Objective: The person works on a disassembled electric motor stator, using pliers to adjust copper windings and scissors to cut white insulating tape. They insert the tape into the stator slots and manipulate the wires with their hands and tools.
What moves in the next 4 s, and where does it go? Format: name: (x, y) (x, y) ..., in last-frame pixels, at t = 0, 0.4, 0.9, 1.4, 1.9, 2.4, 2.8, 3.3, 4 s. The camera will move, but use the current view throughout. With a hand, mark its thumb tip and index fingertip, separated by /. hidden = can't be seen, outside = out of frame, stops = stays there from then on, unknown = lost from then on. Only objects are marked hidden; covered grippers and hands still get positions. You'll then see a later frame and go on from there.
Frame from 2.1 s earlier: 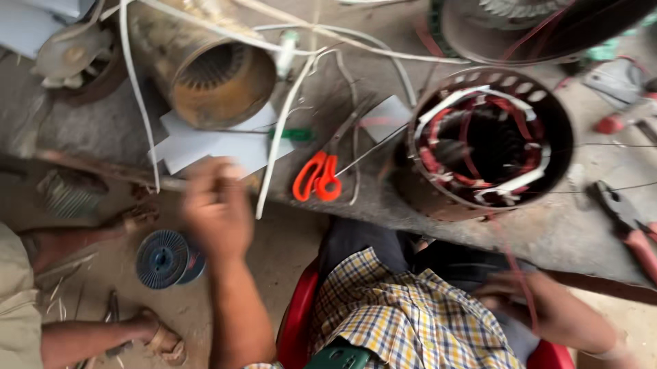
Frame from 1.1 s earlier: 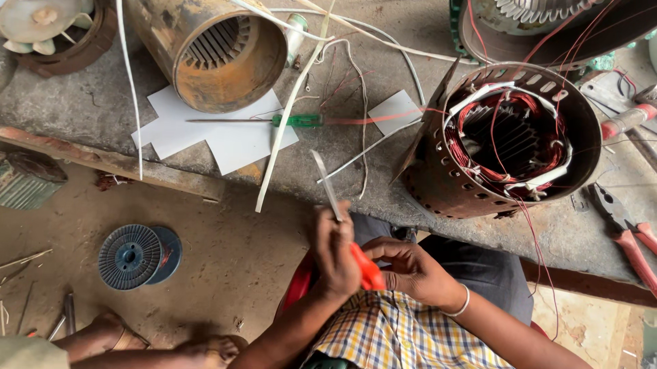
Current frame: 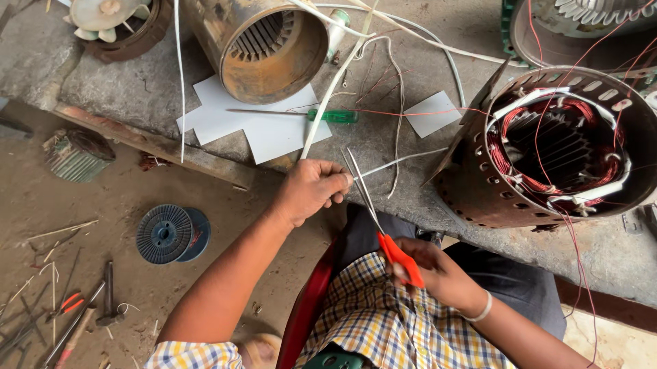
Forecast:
orange-handled scissors: (383, 236) (369, 219) (373, 206) (404, 157) stops
long thin white insulating sleeve: (395, 162) (396, 161) (381, 145) stops
short white sleeve piece: hidden hidden (343, 180) (350, 114) (508, 168) outside outside outside (654, 20)
left hand: (348, 178)/(350, 183) (345, 177)/(344, 185) (359, 157)/(364, 159) (347, 123)/(355, 114) (494, 173)/(516, 157) (623, 27)/(622, 3) outside outside (653, 82)/(653, 61)
right hand: (395, 269)/(385, 257) (377, 253)/(371, 249) (390, 248)/(372, 228) (547, 321)/(540, 306) (633, 226)/(640, 195) outside (655, 26)/(637, 17) (653, 28)/(651, 14) (606, 152)/(614, 120)

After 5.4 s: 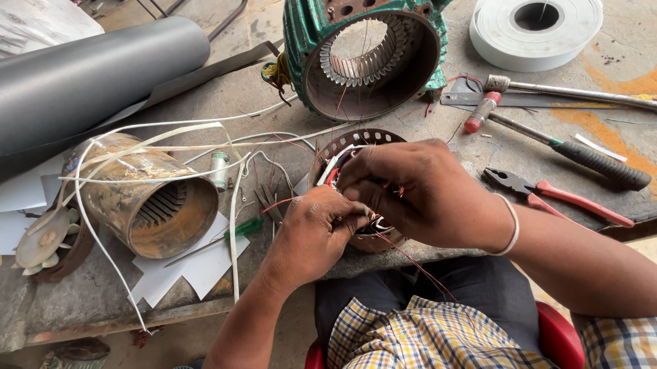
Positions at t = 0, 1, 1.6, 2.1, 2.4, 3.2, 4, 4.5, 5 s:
short white sleeve piece: hidden hidden (370, 206) (370, 206) (370, 206) (370, 206) (372, 202) (381, 246) (387, 252)
small metal scraping blade: (468, 179) (468, 179) (468, 179) (468, 179) (468, 179) (469, 176) (468, 181) (484, 210) (418, 246)
left hand: (364, 219)/(363, 211) (371, 230)/(369, 215) (362, 251)/(361, 242) (375, 246)/(378, 235) (319, 232)/(310, 229) (343, 251)/(351, 225) (366, 232)/(363, 199) (371, 249)/(374, 234) (370, 251)/(378, 242)
right hand: (356, 198)/(343, 185) (421, 209)/(403, 196) (483, 231)/(473, 218) (482, 222)/(479, 207) (502, 216)/(496, 200) (474, 192)/(480, 177) (475, 188)/(471, 177) (476, 224)/(463, 202) (417, 252)/(409, 241)

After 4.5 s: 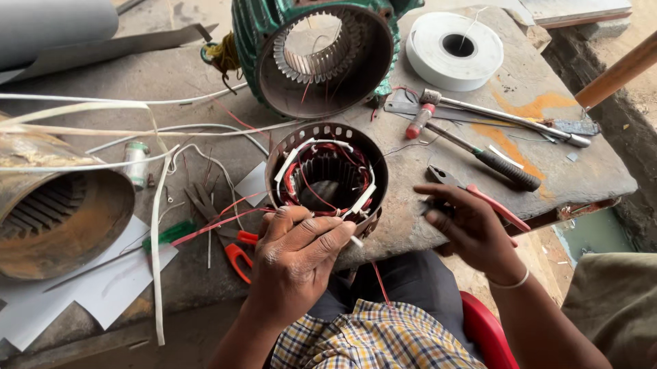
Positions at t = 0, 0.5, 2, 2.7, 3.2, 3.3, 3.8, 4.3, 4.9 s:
short white sleeve piece: (354, 239) (358, 246) (359, 245) (362, 247) (362, 250) (356, 255) (356, 299) (427, 318) (397, 271)
small metal scraping blade: (436, 205) (383, 242) (378, 257) hidden hidden hidden (384, 317) (468, 356) (420, 316)
left hand: (345, 242)/(350, 226) (341, 246)/(352, 235) (347, 247)/(353, 234) (348, 246)/(353, 235) (339, 248)/(349, 240) (337, 251)/(348, 242) (352, 298)/(356, 290) (411, 331)/(416, 322) (381, 281)/(385, 271)
right hand: (433, 217)/(420, 197) (386, 245)/(380, 234) (356, 258)/(379, 254) (378, 255)/(391, 251) (358, 274)/(390, 270) (357, 270)/(381, 265) (393, 319)/(382, 288) (458, 359)/(444, 319) (442, 328)/(411, 269)

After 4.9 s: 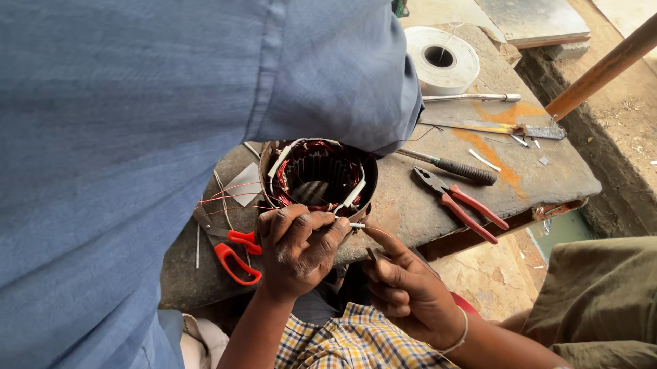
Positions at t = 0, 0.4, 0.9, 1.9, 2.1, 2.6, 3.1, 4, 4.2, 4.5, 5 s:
short white sleeve piece: (356, 225) (354, 227) (361, 225) (355, 242) (352, 244) (343, 241) (345, 242) (348, 235) (349, 234) (349, 229) (346, 236)
small metal scraping blade: (372, 255) (391, 237) (399, 240) hidden hidden hidden (375, 264) (360, 251) (362, 249) (382, 235) (378, 245)
left hand: (345, 231)/(347, 223) (338, 234)/(346, 225) (349, 226)/(352, 219) (350, 247)/(351, 238) (346, 247)/(348, 239) (336, 244)/(339, 236) (335, 240)/(339, 233) (339, 240)/(342, 233) (342, 238)/(342, 231) (340, 237)/(342, 230) (336, 239)/(336, 234)
right hand: (387, 265)/(368, 230) (395, 237)/(379, 220) (400, 251)/(383, 229) (367, 238)/(370, 229) (371, 236)/(368, 232) (352, 251)/(362, 239) (356, 263)/(373, 254) (372, 262)/(357, 236) (371, 260)/(356, 230) (382, 244)/(377, 220) (370, 260)/(367, 233)

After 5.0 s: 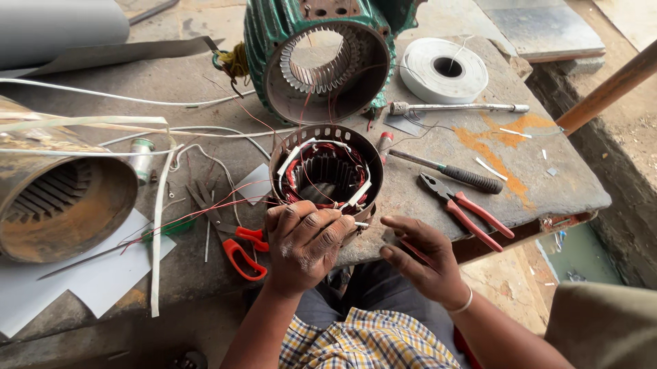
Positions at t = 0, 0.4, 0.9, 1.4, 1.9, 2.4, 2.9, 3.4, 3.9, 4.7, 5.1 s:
short white sleeve piece: (360, 224) (363, 233) (361, 231) (363, 233) (356, 228) (372, 231) (363, 231) (356, 228) (353, 227) (349, 221) (342, 218)
small metal scraping blade: (395, 239) (391, 246) (404, 227) (385, 253) (428, 241) (402, 239) (416, 248) (393, 240) (371, 233) (369, 243) hidden
left hand: (348, 228)/(350, 221) (348, 234)/(352, 228) (345, 228)/(352, 225) (352, 230)/(355, 223) (351, 230)/(347, 222) (367, 233)/(360, 227) (349, 231)/(355, 224) (353, 232)/(355, 221) (339, 226)/(349, 219) (339, 226)/(342, 216) (334, 225)/(336, 219)
right hand: (387, 256)/(384, 225) (379, 259)/(374, 238) (410, 234)/(405, 223) (364, 250)/(378, 240) (400, 249)/(401, 240) (396, 251)/(385, 221) (420, 260)/(407, 225) (377, 224)/(373, 219) (355, 241)/(371, 229) (370, 256)/(362, 228) (380, 238)/(375, 212)

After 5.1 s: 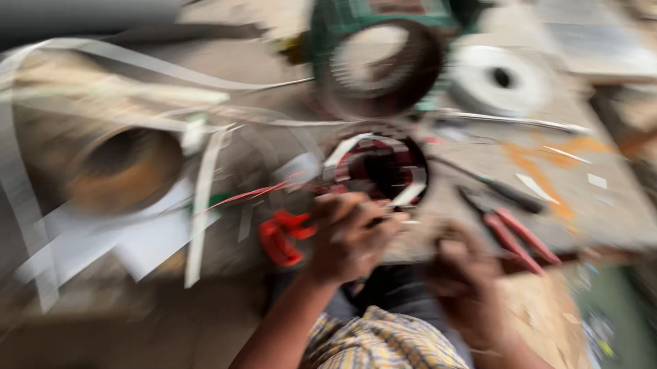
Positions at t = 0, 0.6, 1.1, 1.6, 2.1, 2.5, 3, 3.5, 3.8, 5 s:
short white sleeve piece: (409, 221) (403, 231) (406, 228) (396, 197) (396, 197) (396, 197) (396, 197) hidden hidden hidden
rusty stator with copper windings: (375, 172) (375, 172) (375, 172) (375, 172) (372, 178) (381, 180) (381, 180) (383, 180) (386, 179) (398, 176)
left hand: (396, 228)/(402, 222) (390, 230)/(397, 221) (399, 231)/(397, 220) (376, 190)/(382, 175) (362, 202)/(360, 205) (408, 245)/(411, 242) (449, 236)/(456, 226) (444, 207)/(446, 203) (447, 209)/(445, 204) (448, 207)/(447, 198)
right hand: (441, 248)/(435, 220) (435, 257)/(418, 240) (476, 257)/(463, 243) (450, 116)/(439, 100) (427, 111)/(414, 97) (471, 133)/(473, 110) (451, 190)/(445, 184) (473, 225)/(465, 186) (465, 216)/(463, 201) (451, 223)/(469, 213)

